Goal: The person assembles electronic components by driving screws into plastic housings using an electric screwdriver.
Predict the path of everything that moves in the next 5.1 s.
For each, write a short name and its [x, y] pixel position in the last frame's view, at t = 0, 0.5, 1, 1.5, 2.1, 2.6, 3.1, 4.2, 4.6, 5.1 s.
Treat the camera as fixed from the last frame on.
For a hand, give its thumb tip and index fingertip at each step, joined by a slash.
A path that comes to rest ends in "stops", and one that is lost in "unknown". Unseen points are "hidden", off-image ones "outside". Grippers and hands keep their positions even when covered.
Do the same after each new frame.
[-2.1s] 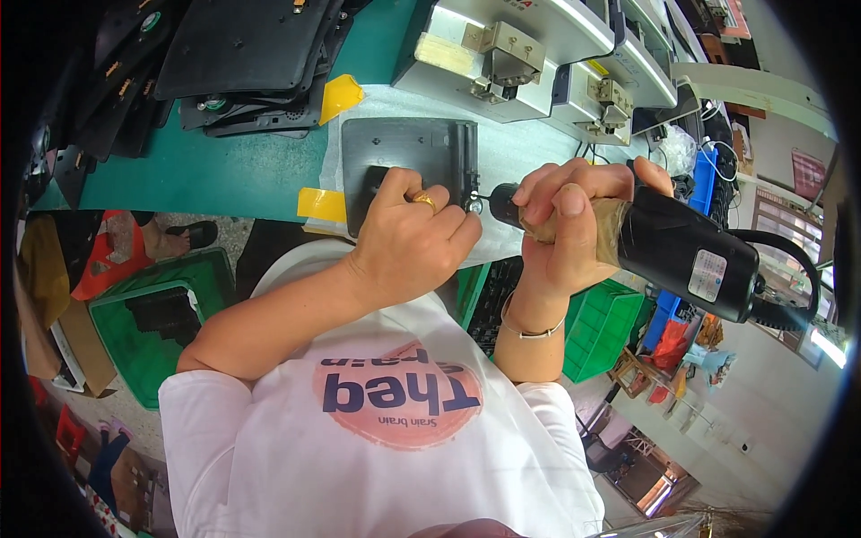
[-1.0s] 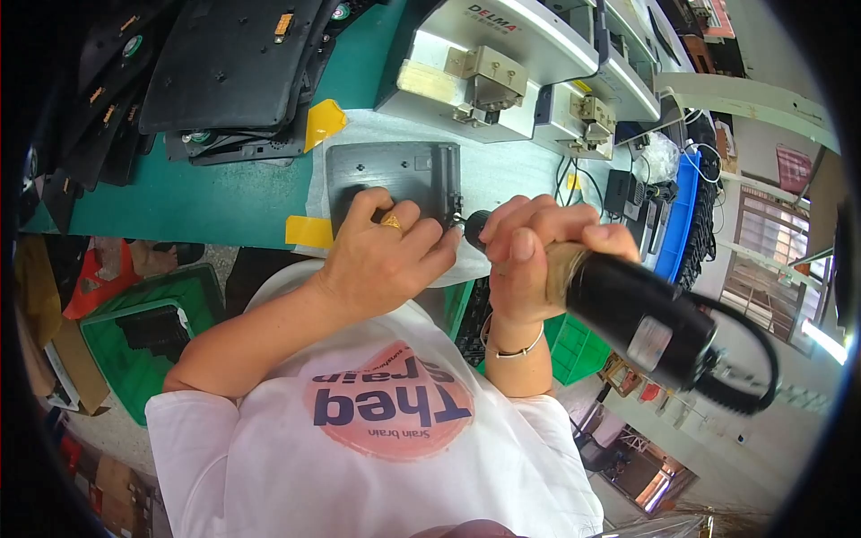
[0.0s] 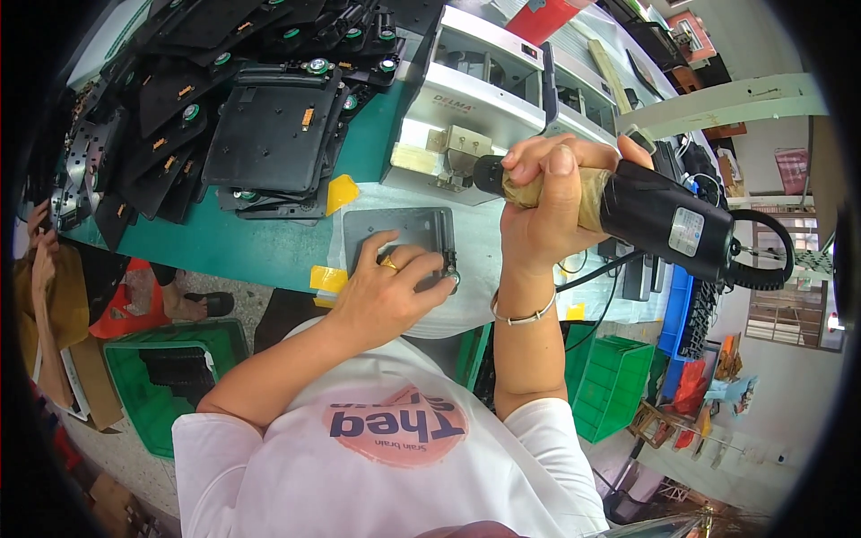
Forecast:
black electric screwdriver with taped grip: [626, 204] [612, 202] [625, 213] [608, 170] [615, 180] [623, 184] [584, 308] [565, 327] [604, 292] [614, 303]
left hand: [431, 295]/[447, 285] [432, 295]/[446, 286] [432, 294]/[448, 286] [431, 295]/[447, 285] [430, 294]/[446, 286] [436, 295]/[444, 277] [434, 295]/[447, 284] [434, 298]/[448, 283] [437, 299]/[447, 284] [442, 301]/[452, 267]
right hand: [560, 148]/[633, 135] [529, 150]/[609, 115] [545, 156]/[628, 133] [513, 136]/[585, 95] [535, 140]/[602, 108] [542, 161]/[594, 111] [534, 293]/[596, 254] [499, 288]/[569, 271] [580, 258]/[629, 244] [604, 277]/[654, 253]

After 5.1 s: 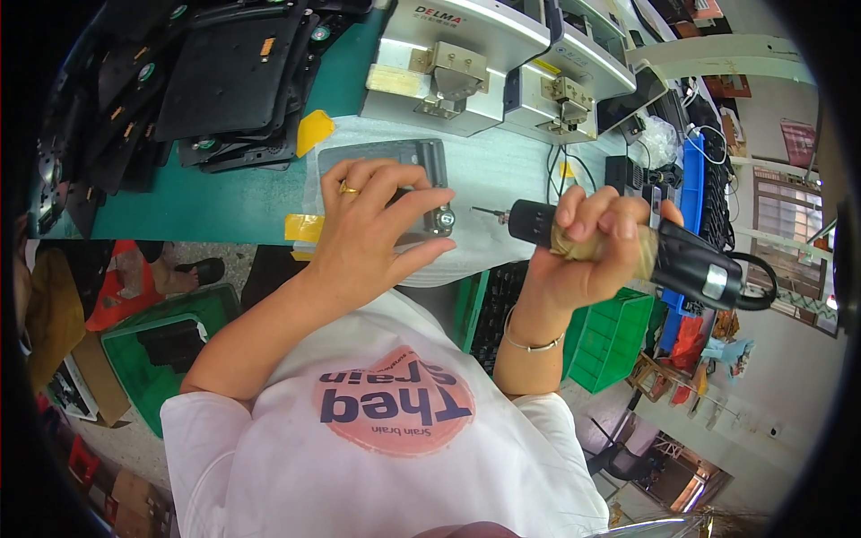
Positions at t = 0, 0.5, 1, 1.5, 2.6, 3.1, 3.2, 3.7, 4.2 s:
black electric screwdriver with taped grip: [635, 250] [613, 277] [582, 259] [556, 239] [526, 260] [670, 224] [673, 227] [665, 223] [693, 204]
left hand: [436, 245]/[446, 206] [427, 246]/[423, 232] [395, 250]/[399, 231] [379, 246]/[388, 238] [395, 246]/[394, 237] [392, 242]/[384, 234] [395, 242]/[388, 235] [398, 244]/[390, 235] [378, 247]/[378, 237]
right hand: [625, 219]/[678, 197] [583, 252]/[664, 207] [513, 231]/[599, 186] [470, 213]/[547, 165] [424, 228]/[489, 214] [658, 198]/[697, 182] [667, 201]/[698, 185] [657, 200]/[692, 181] [672, 147]/[714, 160]

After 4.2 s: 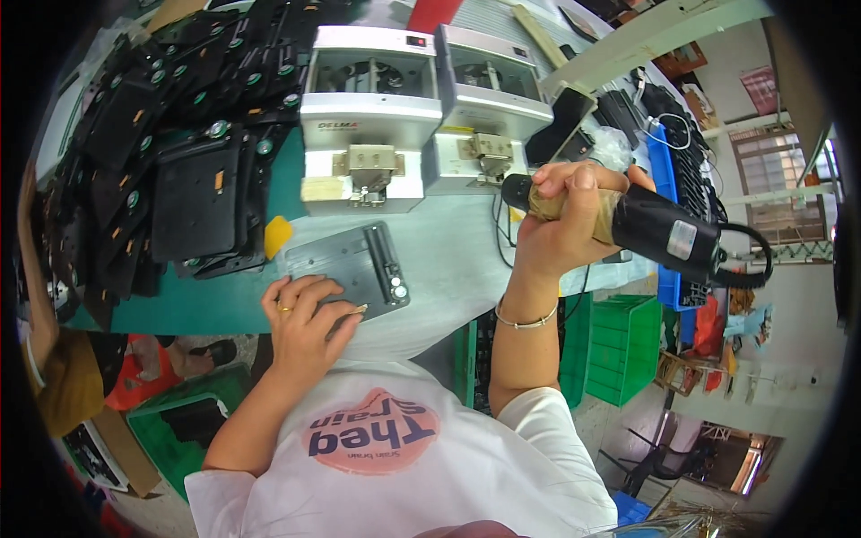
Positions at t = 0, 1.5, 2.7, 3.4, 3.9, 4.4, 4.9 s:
black electric screwdriver with taped grip: [622, 218] [624, 193] [606, 146] [429, 314] [392, 332] [404, 323] [547, 302]
right hand: [584, 169]/[638, 163] [572, 145]/[625, 132] [548, 122]/[590, 102] [366, 309]/[418, 249] [337, 320]/[376, 258] [340, 304]/[391, 282] [504, 278]/[556, 236]

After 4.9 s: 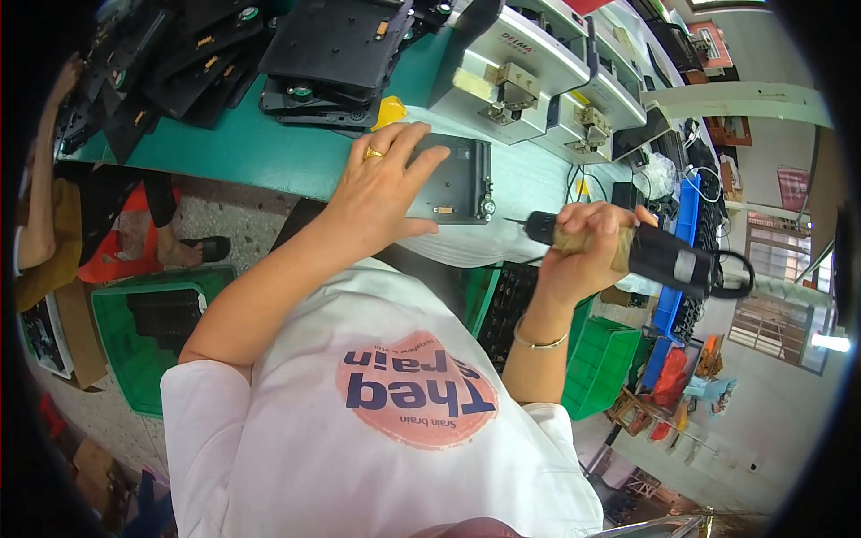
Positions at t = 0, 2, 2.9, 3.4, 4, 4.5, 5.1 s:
black plastic housing plate: [441, 179] [351, 42] [316, 70] [305, 69] [401, 257] [428, 231] [446, 243]
stack of black plastic housing plates: [334, 56] [334, 56] [339, 64] [324, 68] [435, 180] [475, 190] [492, 191]
left hand: [424, 226]/[444, 153] outside [288, 53]/[286, 48] [278, 56]/[282, 48] [386, 246]/[345, 96] [422, 232]/[436, 105] [436, 251]/[455, 126]
right hand: [605, 218]/[644, 203] outside [399, 35]/[377, 75] [364, 62]/[348, 75] [438, 280]/[515, 172] [465, 271]/[551, 186] [570, 236]/[557, 184]

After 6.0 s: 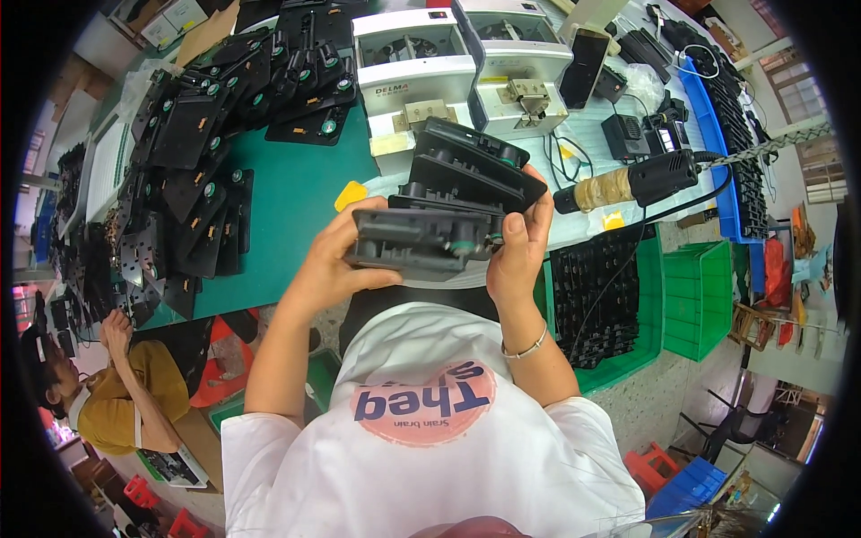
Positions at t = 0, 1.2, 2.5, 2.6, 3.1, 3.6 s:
black plastic housing plate: [424, 242] [427, 278] [426, 341] [473, 379] [629, 312] [616, 279]
stack of black plastic housing plates: [461, 183] [441, 213] [434, 256] [496, 297] [651, 294] [633, 278]
left hand: [397, 279]/[393, 231] [432, 290]/[371, 180] [410, 270]/[408, 222] [492, 325]/[480, 221] [640, 321]/[637, 278] [634, 287]/[617, 259]
right hand: [515, 218]/[526, 170] [532, 245]/[517, 160] [506, 266]/[494, 202] [576, 300]/[542, 237] [672, 305]/[655, 292] [643, 279]/[624, 270]

